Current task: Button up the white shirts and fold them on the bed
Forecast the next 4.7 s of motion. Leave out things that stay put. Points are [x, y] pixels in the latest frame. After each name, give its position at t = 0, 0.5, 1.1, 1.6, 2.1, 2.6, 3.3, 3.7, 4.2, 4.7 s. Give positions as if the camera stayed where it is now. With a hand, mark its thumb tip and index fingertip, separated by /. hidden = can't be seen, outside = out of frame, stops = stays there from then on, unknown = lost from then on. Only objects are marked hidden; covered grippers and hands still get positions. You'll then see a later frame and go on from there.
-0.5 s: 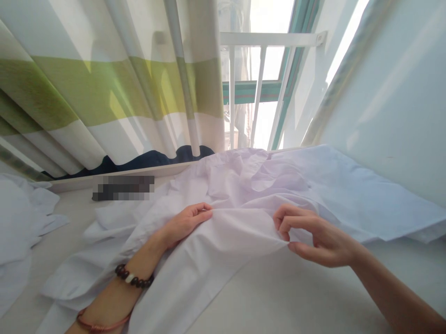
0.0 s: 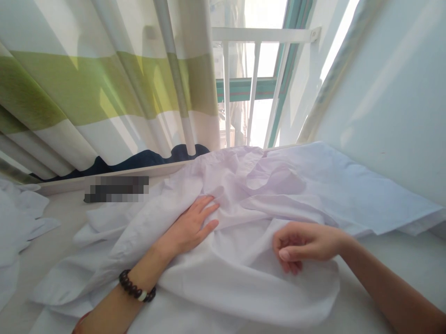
white button-up shirt: [226, 232] [229, 235] [227, 233] [228, 235] [218, 235] [210, 238] [205, 234] [207, 233] [214, 241] [221, 235]
left hand: [216, 222]/[221, 207] [217, 228]/[219, 206] [220, 224]/[219, 204] [204, 239]/[202, 215] [179, 198]/[170, 184] [177, 193]/[156, 185] [169, 191]/[152, 184] [172, 192]/[169, 176] [206, 250]/[209, 223] [210, 195]/[208, 185]
right hand: [280, 259]/[289, 264] [297, 285]/[295, 288] [268, 215]/[256, 203] [265, 225]/[254, 220] [261, 226]/[253, 221] [256, 230]/[250, 221] [251, 233]/[244, 222] [252, 227]/[245, 222] [275, 234]/[265, 234] [240, 189]/[238, 180]

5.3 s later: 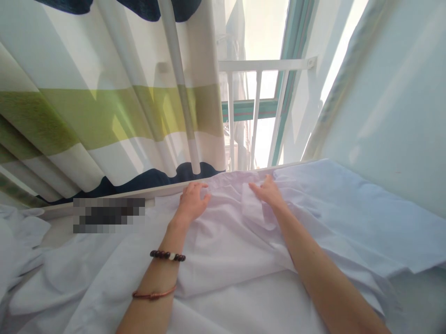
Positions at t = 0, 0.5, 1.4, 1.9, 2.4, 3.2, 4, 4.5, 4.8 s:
left hand: [206, 193]/[206, 186] [197, 201]/[196, 189] [189, 205]/[193, 197] [195, 200]/[194, 198] [185, 191]/[187, 192] [170, 198]/[169, 197] [155, 194]/[157, 189] [162, 184]/[162, 180] [159, 183]/[158, 178]
right hand: [249, 183]/[260, 178] [262, 177]/[261, 172] [254, 179]/[253, 181] [258, 178]/[251, 174] [252, 180]/[249, 170] [268, 160]/[270, 163] [264, 167]/[266, 168] [264, 171]/[266, 176] [257, 158]/[257, 158]

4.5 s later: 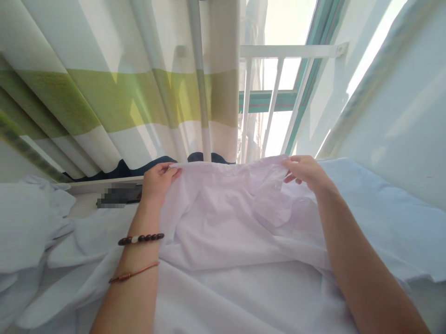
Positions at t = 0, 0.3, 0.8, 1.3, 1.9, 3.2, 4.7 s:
white button-up shirt: [236, 241] [231, 237] [231, 245] [232, 243] [239, 251] [233, 246] [234, 246]
left hand: [176, 170]/[176, 165] [173, 169]/[172, 164] [224, 199]/[218, 190] unknown
right hand: [279, 165]/[280, 170] [271, 151]/[270, 152] [236, 196]/[240, 188] [240, 192]/[243, 182] [241, 221]/[243, 212] [256, 196]/[259, 187] unknown

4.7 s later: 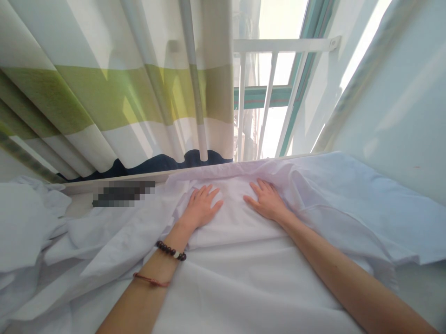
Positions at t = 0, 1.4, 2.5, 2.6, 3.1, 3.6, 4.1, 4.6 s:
white button-up shirt: [231, 239] [232, 239] [232, 230] [231, 230] [228, 224] [227, 224] [230, 245] [228, 237]
left hand: [221, 201]/[218, 190] [221, 201]/[218, 190] [216, 179]/[208, 169] [213, 176]/[208, 168] [202, 163]/[204, 165] [214, 177]/[215, 161] [217, 208]/[214, 196] [215, 195]/[214, 186]

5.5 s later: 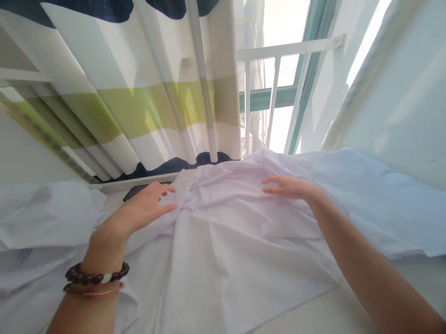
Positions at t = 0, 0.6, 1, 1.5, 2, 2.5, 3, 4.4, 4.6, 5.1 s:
left hand: [176, 207]/[173, 195] [202, 191]/[199, 186] [202, 250]/[197, 239] [220, 240]/[221, 221] [191, 241]/[198, 218] [212, 221]/[203, 226] [220, 255]/[209, 248] [214, 193]/[210, 193] [216, 217]/[213, 199] [209, 248]/[207, 229]
right hand: [266, 189]/[263, 182] [278, 186]/[278, 187] [275, 221]/[267, 213] [272, 226]/[274, 227] [284, 205]/[272, 204] [251, 181]/[244, 175] [267, 208]/[268, 208] [270, 232]/[274, 233] [253, 240]/[272, 240] [257, 253]/[255, 254]

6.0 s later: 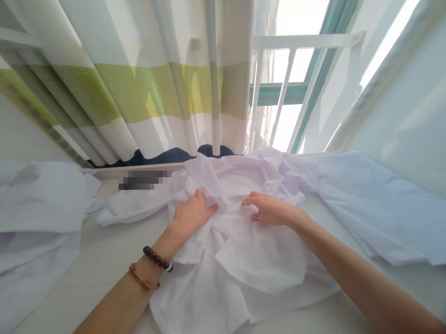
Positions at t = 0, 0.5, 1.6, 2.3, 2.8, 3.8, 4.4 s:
white button-up shirt: [242, 225] [239, 229] [232, 219] [234, 219] stops
left hand: [216, 204]/[203, 200] [207, 200]/[197, 203] [226, 212]/[225, 213] [225, 213]/[225, 218] [224, 219]/[223, 220] [224, 221]/[221, 223] [224, 222]/[218, 221]
right hand: [253, 216]/[242, 208] [245, 212]/[240, 220] [229, 223]/[227, 224] [229, 217]/[227, 218] stops

